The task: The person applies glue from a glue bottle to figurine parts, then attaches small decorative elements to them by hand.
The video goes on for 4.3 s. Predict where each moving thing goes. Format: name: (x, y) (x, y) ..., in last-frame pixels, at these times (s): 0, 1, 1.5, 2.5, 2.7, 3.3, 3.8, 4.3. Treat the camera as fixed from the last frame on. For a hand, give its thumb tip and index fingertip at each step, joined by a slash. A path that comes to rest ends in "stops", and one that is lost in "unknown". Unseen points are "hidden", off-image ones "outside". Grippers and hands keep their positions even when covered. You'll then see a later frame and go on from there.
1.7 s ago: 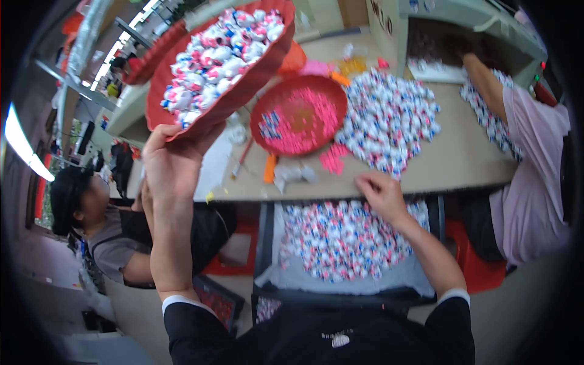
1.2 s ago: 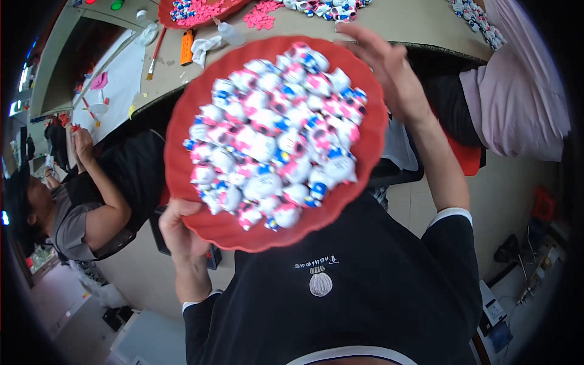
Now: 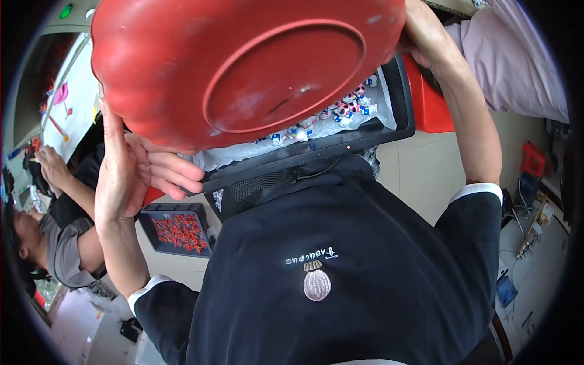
translucent glue bottle: (183, 6) (183, 6) (183, 6) (183, 6) (183, 6) (183, 6) (186, 5) outside

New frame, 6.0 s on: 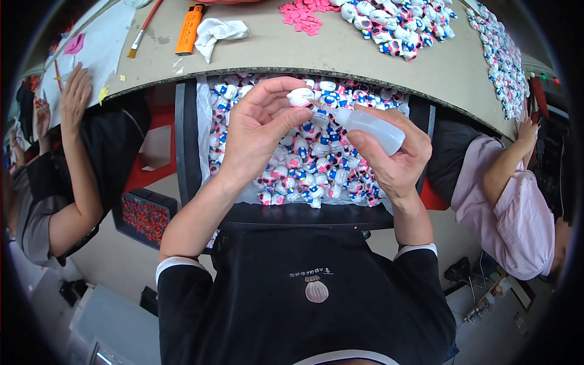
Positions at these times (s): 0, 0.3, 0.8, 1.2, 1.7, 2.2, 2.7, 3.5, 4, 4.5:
translucent glue bottle: (372, 130) (371, 129) (372, 127) (383, 103) (304, 36) stops
small white figurine: (301, 97) (299, 95) (295, 93) (294, 95) (292, 100) (296, 101) (296, 96) (308, 103) (308, 108) (303, 123)
right hand: (345, 138)/(358, 111) (342, 138)/(357, 111) (345, 135)/(359, 110) (357, 111)/(370, 81) (297, 51)/(310, 27) (323, 29)/(322, 23) (350, 48)/(347, 39) (327, 105)/(329, 92) (322, 115)/(324, 106) (324, 115)/(326, 106)

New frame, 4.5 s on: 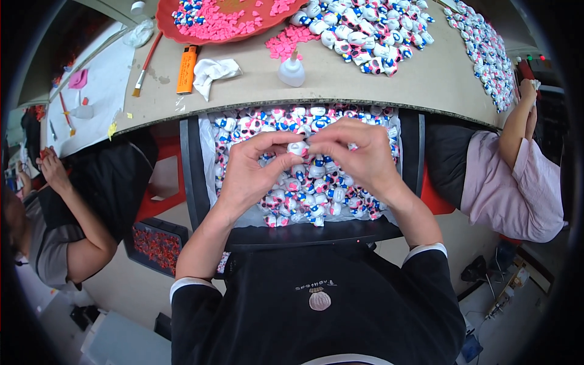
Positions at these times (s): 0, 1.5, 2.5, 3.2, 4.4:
translucent glue bottle: (292, 71) (349, 142) (348, 140) (253, 74) (254, 76)
left hand: (299, 160)/(299, 137) (284, 132)/(276, 103) (287, 136)/(284, 107) (278, 145)/(275, 121) (283, 144)/(278, 120)
right hand: (315, 140)/(316, 132) (330, 154)/(341, 119) (331, 154)/(339, 126) (262, 85)/(266, 63) (294, 130)/(291, 117)

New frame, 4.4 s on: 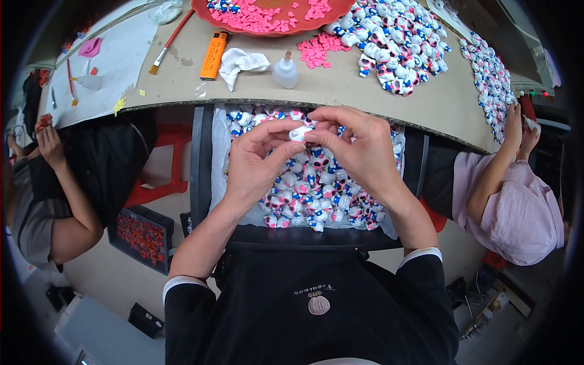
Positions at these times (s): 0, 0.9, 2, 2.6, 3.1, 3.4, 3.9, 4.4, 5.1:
translucent glue bottle: (286, 72) (286, 72) (416, 106) (372, 147) (374, 146) (376, 147) (376, 144) (366, 90) (359, 82)
small white figurine: hidden hidden (362, 66) (310, 120) (311, 118) (309, 119) (306, 117) (298, 123) (245, 122)
left hand: (301, 145)/(299, 121) (297, 166)/(296, 145) (362, 75)/(360, 48) (319, 134)/(311, 109) (320, 132)/(310, 107) (319, 131)/(310, 106) (316, 130)/(306, 105) (303, 135)/(299, 108) (240, 130)/(242, 106)
right hand: (315, 133)/(314, 120) (336, 109)/(341, 93) (399, 114)/(412, 91) (350, 160)/(362, 131) (353, 156)/(365, 130) (353, 156)/(365, 130) (354, 153)/(367, 126) (356, 100)/(366, 80) (246, 74)/(250, 63)

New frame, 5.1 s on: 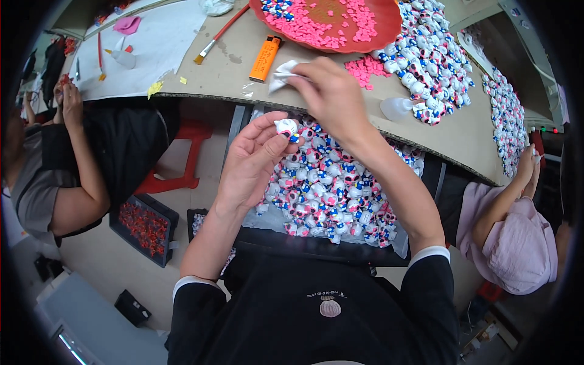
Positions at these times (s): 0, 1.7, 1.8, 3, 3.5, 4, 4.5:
crumpled white tissue: (284, 75) (304, 72) stops
small white figurine: (287, 129) (338, 153) (336, 152) (309, 136) (321, 146) (322, 147) hidden
left hand: (283, 136)/(286, 113) (341, 166)/(340, 143) (338, 163)/(338, 141) (312, 147)/(307, 126) (324, 157)/(322, 136) (321, 159)/(323, 136) (336, 176)/(336, 161)
right hand: (295, 83)/(299, 73) (386, 140)/(386, 129) (374, 145)/(373, 131) (338, 108)/(340, 104) (333, 149)/(333, 140) (335, 156)/(337, 149) (392, 125)/(405, 114)

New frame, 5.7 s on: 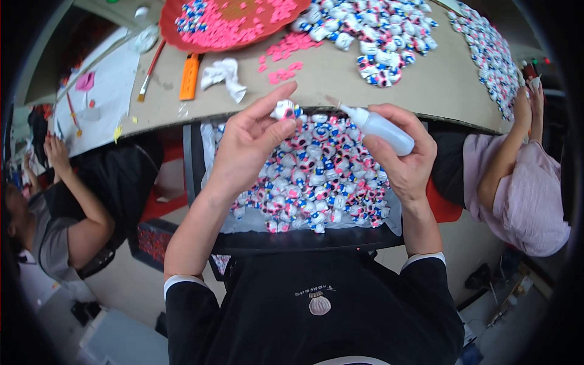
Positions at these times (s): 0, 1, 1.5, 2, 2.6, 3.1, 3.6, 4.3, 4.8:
translucent glue bottle: (384, 130) (347, 151) (347, 144) (337, 74) (319, 77) stops
crumpled white tissue: (224, 77) (224, 77) (224, 77) (224, 77) (224, 77) (231, 130) (247, 76) stops
small white figurine: (286, 111) (282, 135) (282, 135) (266, 145) (247, 138) (253, 145) (259, 144) (258, 150) (256, 143)
tiny pink decorative piece: hidden hidden hidden hidden hidden hidden hidden (284, 74) (271, 120)
left hand: (292, 121)/(288, 85) (291, 146)/(285, 120) (291, 148)/(286, 122) (268, 155)/(266, 129) (245, 146)/(246, 122) (255, 157)/(258, 134) (256, 156)/(257, 130) (246, 152)/(262, 135) (261, 153)/(256, 129)
right hand: (363, 138)/(374, 106) (333, 164)/(339, 135) (333, 159)/(340, 128) (334, 83)/(341, 64) (233, 87)/(227, 74) (237, 137)/(233, 126) (305, 97)/(303, 90) (290, 75)/(296, 74) (282, 125)/(278, 118)

